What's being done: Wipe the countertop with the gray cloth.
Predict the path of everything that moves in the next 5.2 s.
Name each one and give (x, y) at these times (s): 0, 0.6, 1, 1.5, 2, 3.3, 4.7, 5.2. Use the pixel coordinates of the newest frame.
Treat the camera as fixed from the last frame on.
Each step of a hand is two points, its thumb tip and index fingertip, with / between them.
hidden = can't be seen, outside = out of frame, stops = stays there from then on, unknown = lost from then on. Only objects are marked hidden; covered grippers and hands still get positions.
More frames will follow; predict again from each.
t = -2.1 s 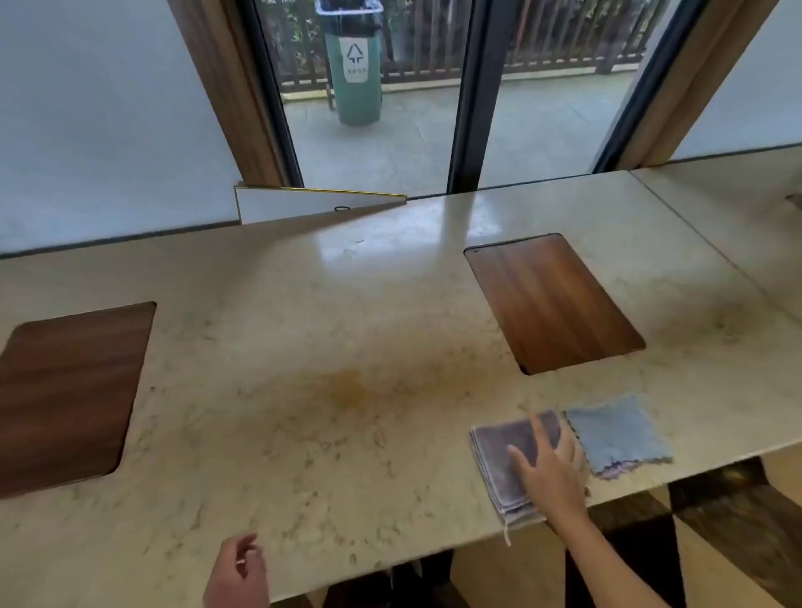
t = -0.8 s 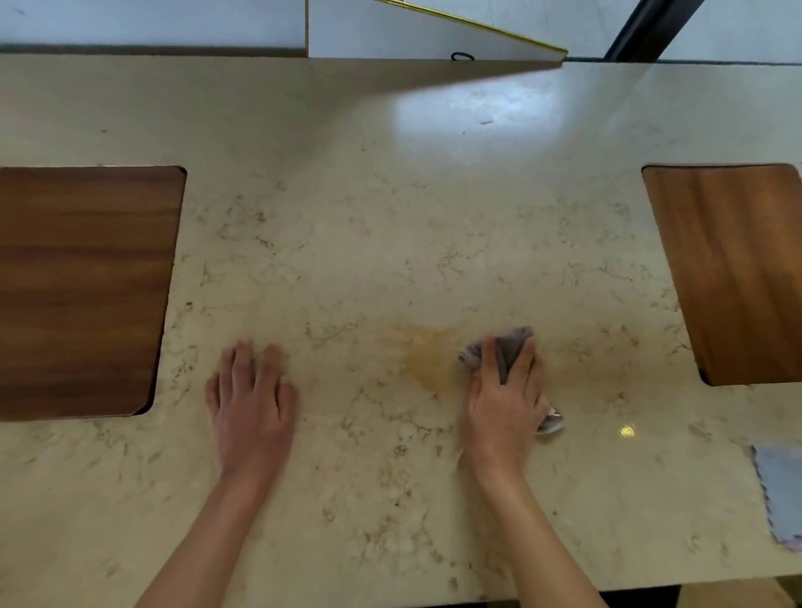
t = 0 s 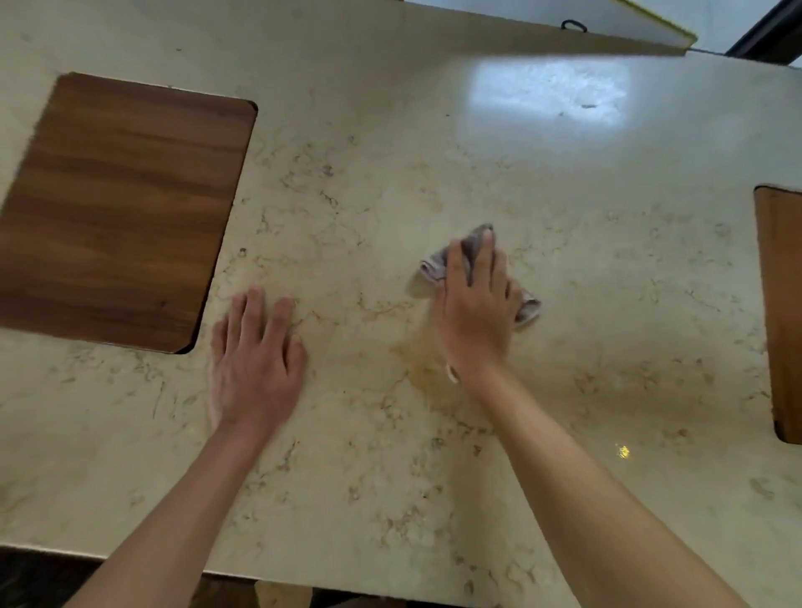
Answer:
gray cloth: (479, 282) (396, 312) (406, 354) (457, 382) (289, 350) (433, 470) (730, 356) (735, 503)
left hand: (292, 338)/(278, 297) (285, 335)/(277, 300) (285, 336)/(276, 301) (286, 335)/(278, 298) (188, 423)/(181, 391) (213, 416)/(198, 387) (541, 410)/(536, 360) (547, 413)/(540, 362)
right hand: (444, 285)/(457, 248) (389, 335)/(357, 319) (389, 377)/(371, 342) (422, 385)/(434, 343) (265, 383)/(248, 347) (427, 505)/(394, 479) (684, 357)/(684, 320) (695, 495)/(702, 451)

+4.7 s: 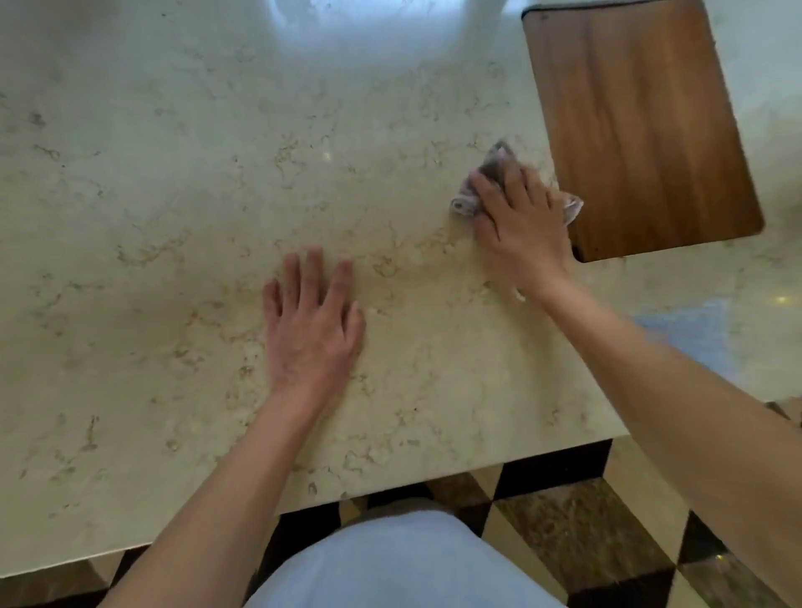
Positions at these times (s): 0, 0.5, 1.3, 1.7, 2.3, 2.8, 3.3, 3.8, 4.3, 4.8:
gray cloth: (514, 197) (545, 333) (267, 239) (300, 254) (154, 386) (453, 335) (280, 443) (371, 300) (396, 390) (327, 415)
left hand: (351, 308)/(336, 261) (354, 308)/(339, 261) (8, 448)/outside (14, 450)/outside (129, 269)/(130, 218) (223, 232)/(231, 188) (225, 233)/(230, 188) (197, 271)/(187, 227) (179, 418)/(168, 373) (243, 395)/(235, 388)
right hand: (475, 211)/(471, 175) (511, 338)/(515, 297) (208, 246)/(228, 203) (244, 261)/(255, 222) (92, 421)/(89, 379) (409, 322)/(448, 292) (235, 474)/(231, 433) (323, 313)/(339, 271) (348, 402)/(377, 360) (328, 351)/(333, 331)

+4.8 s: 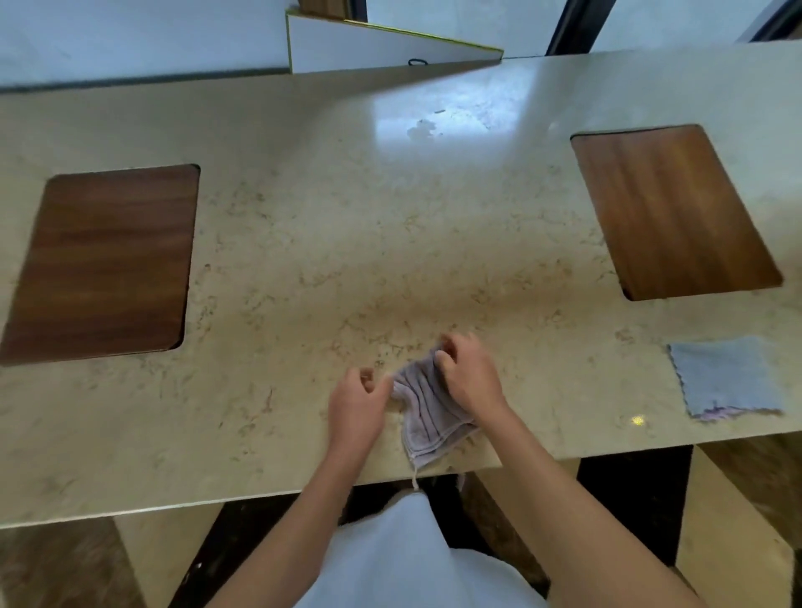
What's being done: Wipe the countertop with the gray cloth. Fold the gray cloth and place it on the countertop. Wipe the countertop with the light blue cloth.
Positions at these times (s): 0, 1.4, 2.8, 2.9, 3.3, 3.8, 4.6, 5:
gray cloth: (432, 407) (619, 416) (617, 385) stops
light blue cloth: (724, 377) (724, 377) (715, 337) (702, 310) (571, 355) (525, 434) (516, 416) (473, 449)
left hand: (386, 374)/(374, 373) (587, 382)/(590, 386) (686, 319)/(689, 315) (679, 300)/(676, 289) (533, 362)/(535, 361) (484, 406)/(482, 406) (257, 416)/(259, 403) (188, 412)/(174, 382)
right hand: (442, 350)/(442, 339) (682, 374)/(687, 385) (780, 309)/(792, 307) (781, 290)/(790, 286) (638, 337)/(640, 335) (572, 391)/(562, 395) (478, 386)/(523, 360) (442, 421)/(469, 385)

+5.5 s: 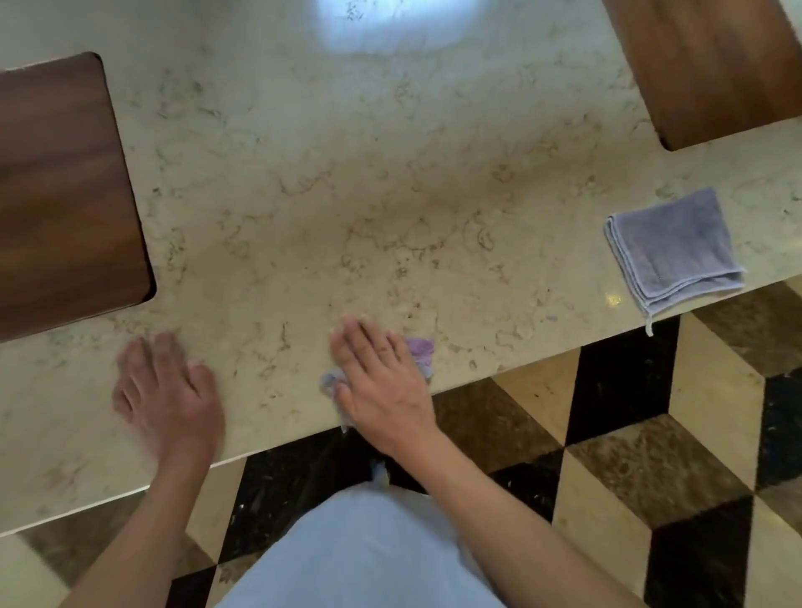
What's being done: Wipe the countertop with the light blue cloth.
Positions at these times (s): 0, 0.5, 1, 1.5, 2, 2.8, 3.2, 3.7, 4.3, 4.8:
light blue cloth: (378, 379) (290, 388) (305, 287) (284, 363) (263, 167) (193, 256) (313, 123) (393, 195) (422, 128) (477, 227)
left hand: (191, 364)/(161, 336) (191, 368)/(164, 341) (168, 399)/(146, 368) (176, 416)/(142, 409) (172, 404)/(134, 406) (175, 405)/(134, 404) (173, 405)/(133, 405) (327, 302)/(296, 273) stops
right hand: (343, 378)/(349, 326) (233, 405)/(247, 348) (252, 267)/(269, 222) (261, 406)/(242, 383) (229, 191)/(231, 151) (178, 285)/(160, 253) (285, 144)/(267, 105) (382, 223)/(355, 202) (399, 152)/(379, 123) (468, 255)/(435, 230)

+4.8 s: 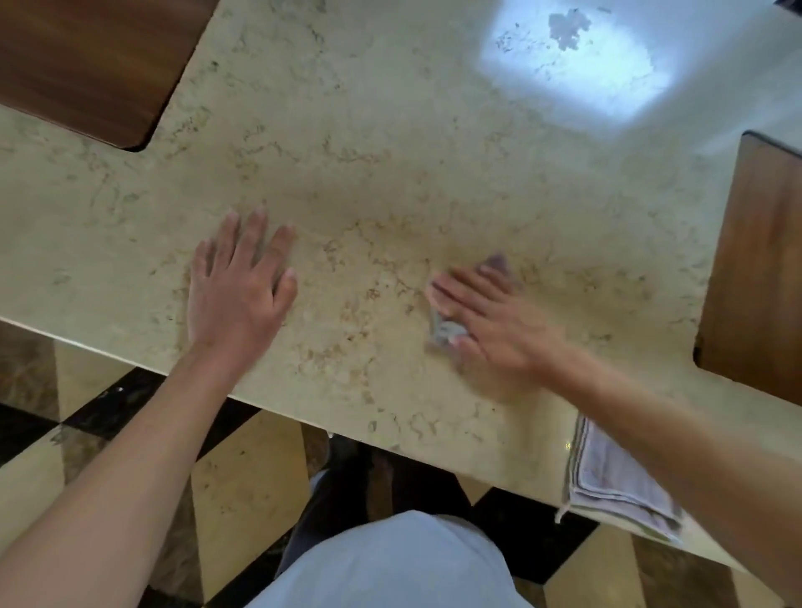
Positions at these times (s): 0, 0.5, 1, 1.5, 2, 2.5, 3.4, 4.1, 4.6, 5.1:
light blue cloth: (470, 305) (478, 378) (450, 290) (491, 344) (694, 285) (691, 325) (381, 294) (473, 260) (231, 205) (488, 245)
left hand: (287, 270)/(278, 225) (370, 369)/(336, 336) (372, 365)/(339, 332) (376, 364)/(341, 331) (477, 322)/(456, 276) (479, 323)/(458, 278) (326, 247)/(318, 208) (256, 236)/(247, 194) (188, 215)/(169, 177) (211, 238)/(202, 199)
right hand: (443, 324)/(433, 279) (468, 418)/(433, 376) (427, 325)/(407, 281) (472, 383)/(447, 334) (665, 287)/(654, 241) (658, 318)/(679, 275) (341, 307)/(352, 269) (439, 256)/(461, 220) (195, 248)/(182, 200) (453, 239)/(494, 205)

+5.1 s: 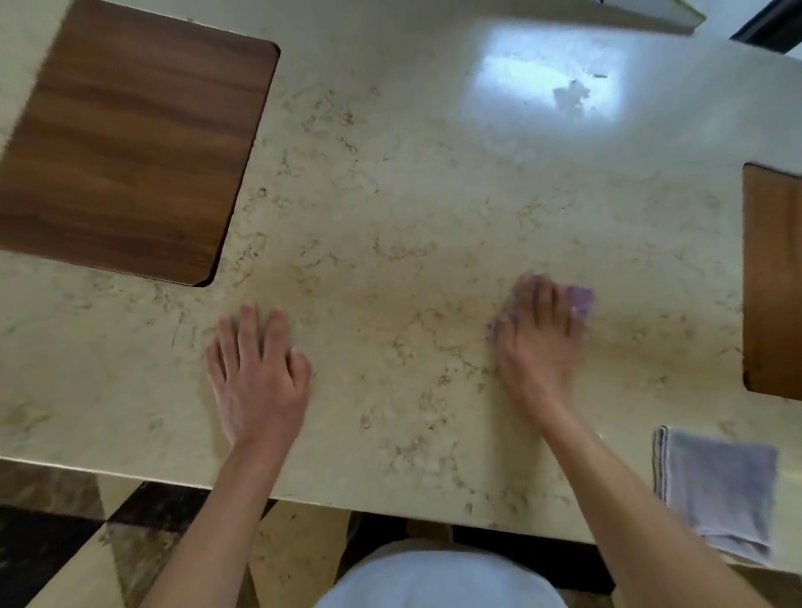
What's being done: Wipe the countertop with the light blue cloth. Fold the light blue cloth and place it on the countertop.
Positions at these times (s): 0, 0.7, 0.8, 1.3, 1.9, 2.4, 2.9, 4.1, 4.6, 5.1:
light blue cloth: (543, 316) (499, 411) (512, 462) (530, 451) (523, 479) (572, 439) outside outside outside outside
left hand: (287, 354)/(269, 318) (506, 286)/(501, 250) (507, 286)/(502, 248) (473, 363)/(465, 322) (478, 470)/(474, 470) (524, 423)/(520, 431) (753, 423)/(749, 422) outside outside outside/(785, 469)
right hand: (509, 316)/(539, 276) (467, 428)/(474, 383) (485, 484)/(484, 436) (489, 458)/(509, 413) (524, 414)/(528, 407) (633, 418)/(625, 405) outside outside outside outside

